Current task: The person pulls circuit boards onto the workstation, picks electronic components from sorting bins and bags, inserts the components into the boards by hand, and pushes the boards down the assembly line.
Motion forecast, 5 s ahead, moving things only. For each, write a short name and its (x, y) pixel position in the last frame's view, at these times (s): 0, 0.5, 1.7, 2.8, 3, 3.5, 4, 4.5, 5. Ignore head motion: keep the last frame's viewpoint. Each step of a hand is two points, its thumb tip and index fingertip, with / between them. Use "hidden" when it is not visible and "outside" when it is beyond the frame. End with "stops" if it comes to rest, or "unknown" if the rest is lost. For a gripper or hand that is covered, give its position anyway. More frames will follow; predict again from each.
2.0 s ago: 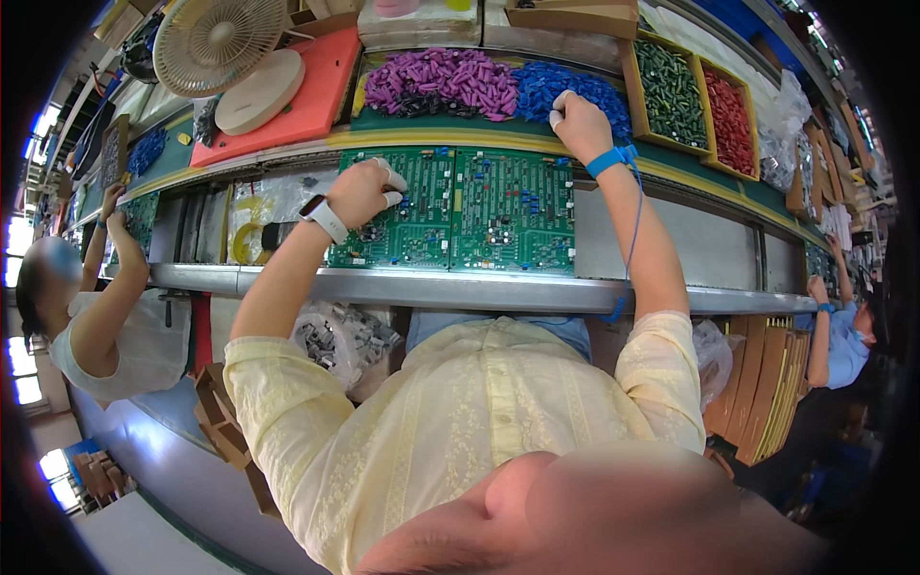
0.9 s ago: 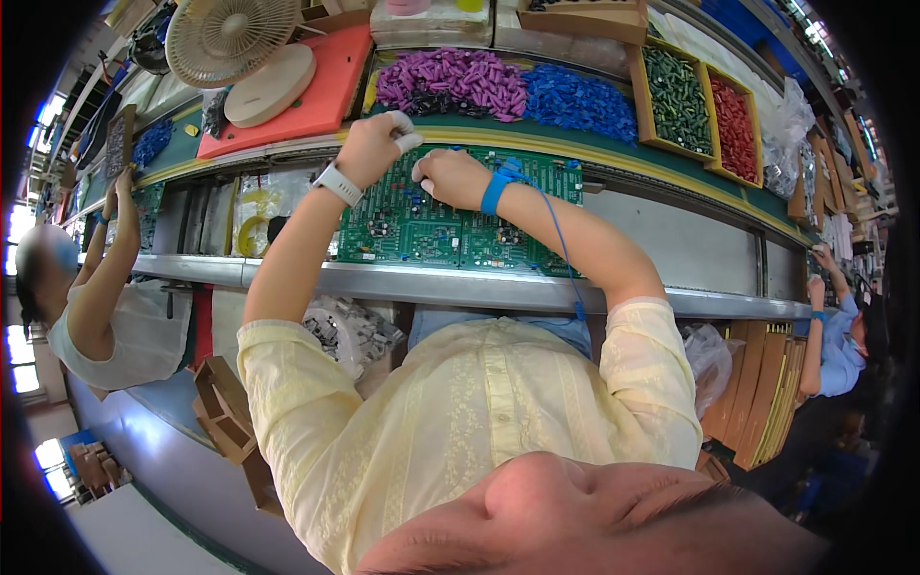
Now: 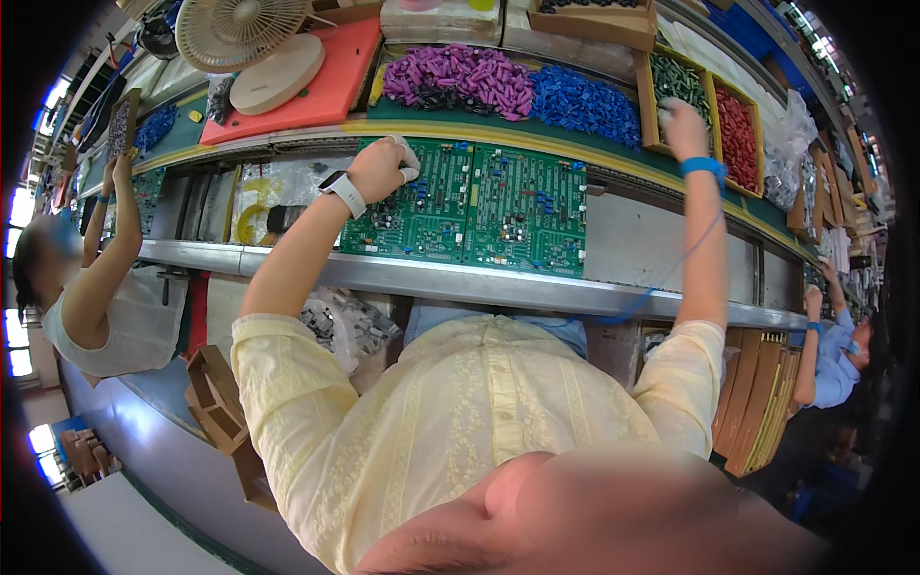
left hand: (415, 172)/(416, 167) (411, 175)/(412, 170) (411, 175)/(411, 168) (472, 170)/(472, 157) (490, 217)/(488, 207) (484, 247)/(488, 240) (480, 254)/(484, 247) (483, 256)/(486, 250) (480, 265)/(486, 255)
right hand: (668, 117)/(668, 110) (728, 165)/(729, 154) (724, 163)/(725, 162) (657, 186)/(656, 171) (595, 261)/(589, 247) (585, 264)/(588, 259) (582, 264)/(582, 256) (744, 175)/(747, 174) (734, 173)/(738, 163)

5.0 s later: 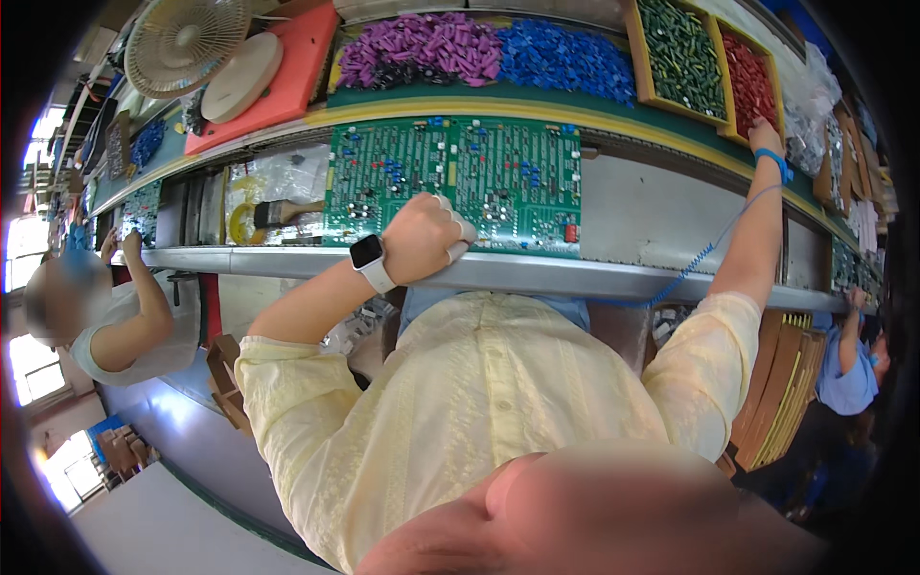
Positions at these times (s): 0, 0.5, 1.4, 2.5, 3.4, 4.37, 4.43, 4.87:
red box capacitor: hidden (673, 82) (446, 226) (438, 225) stops
purple capacitor: hidden hidden (356, 109) (353, 235) hidden hidden hidden hidden
dark green capacitor: hidden hidden hidden hidden hidden (529, 157) (525, 160) (518, 187)
left hand: (460, 249)/(465, 238) (376, 59)/(358, 56) (363, 109)/(362, 94) (345, 238)/(348, 230) (371, 210)/(377, 188) (495, 179)/(499, 167) (489, 184)/(495, 171) (494, 200)/(499, 190)
right hand: (751, 128)/(755, 118) (683, 91)/(678, 77) (458, 229)/(452, 216) (696, 75)/(701, 66) (701, 64)/(704, 55) (542, 168)/(537, 147) (535, 170)/(529, 151) (532, 194)/(525, 185)

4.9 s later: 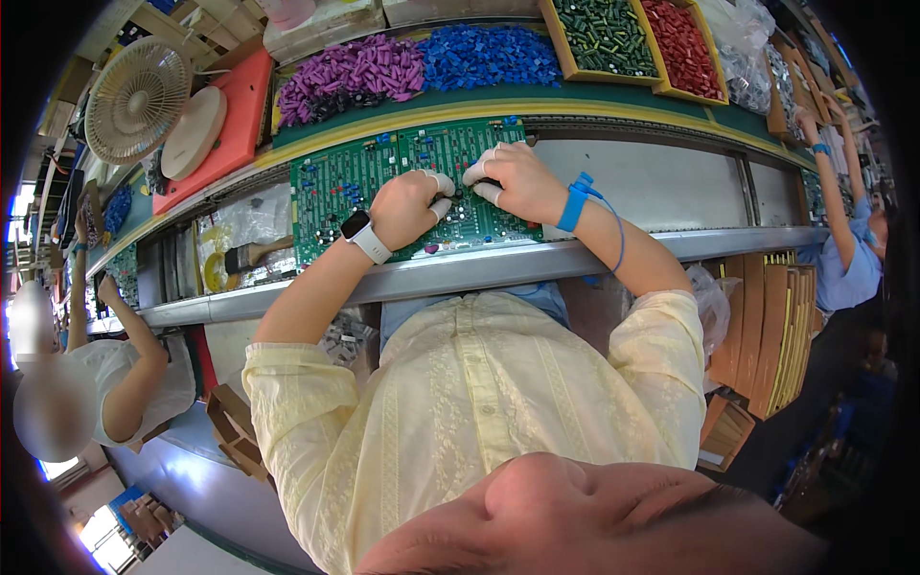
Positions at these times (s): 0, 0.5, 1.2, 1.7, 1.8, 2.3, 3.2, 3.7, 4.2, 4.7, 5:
dark green capacitor: hidden hidden hidden hidden hidden hidden hidden (569, 45) (382, 176) (358, 187) (359, 200)
left hand: (446, 203)/(448, 193) (450, 204)/(455, 195) (450, 205)/(454, 196) (451, 207)/(459, 198) (453, 206)/(462, 197) (427, 179)/(435, 159) (349, 163)/(348, 143) (385, 159)/(389, 138) (375, 185)/(382, 170) (323, 219)/(324, 209) (342, 220)/(344, 212)
right hand: (481, 190)/(472, 183) (485, 188)/(477, 186) (478, 190)/(477, 187) (524, 94)/(517, 80) (588, 52)/(586, 43) (607, 49)/(603, 40) (604, 34)/(609, 27) (571, 36)/(563, 36) (393, 182)/(378, 168) (368, 193)/(349, 181) (369, 201)/(361, 194)

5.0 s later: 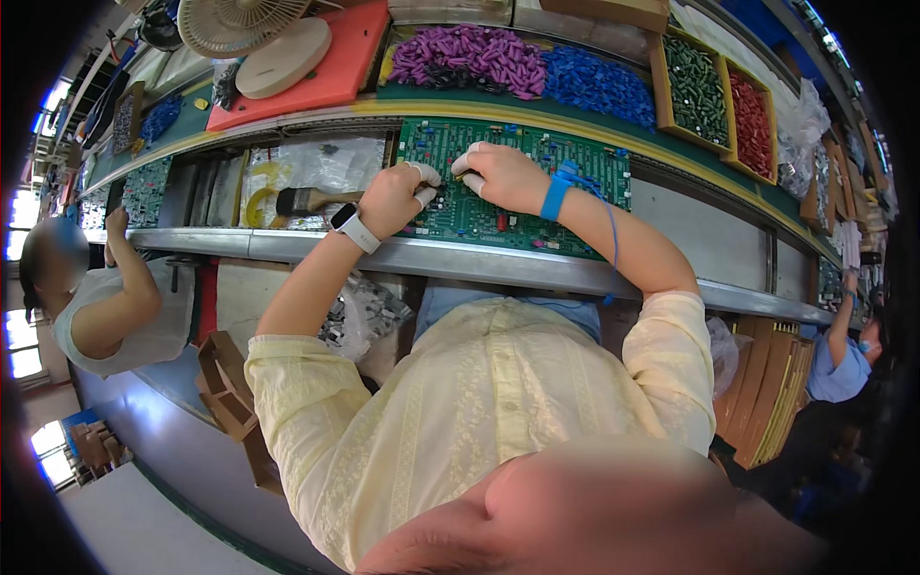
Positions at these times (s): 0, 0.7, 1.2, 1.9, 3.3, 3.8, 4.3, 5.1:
left hand: (431, 192)/(435, 184) (433, 197)/(442, 191) (438, 195)/(444, 185) (438, 196)/(444, 185) (301, 288)/(299, 287) (320, 306)/(318, 305) (314, 297)/(313, 291) (337, 308)/(339, 290)
right hand: (466, 181)/(458, 172) (466, 181)/(458, 177) (469, 182)/(460, 178) (461, 188)/(457, 181) (694, 367)/(710, 362) (734, 336)/(745, 332) (683, 414)/(688, 410) (654, 251)/(647, 231)

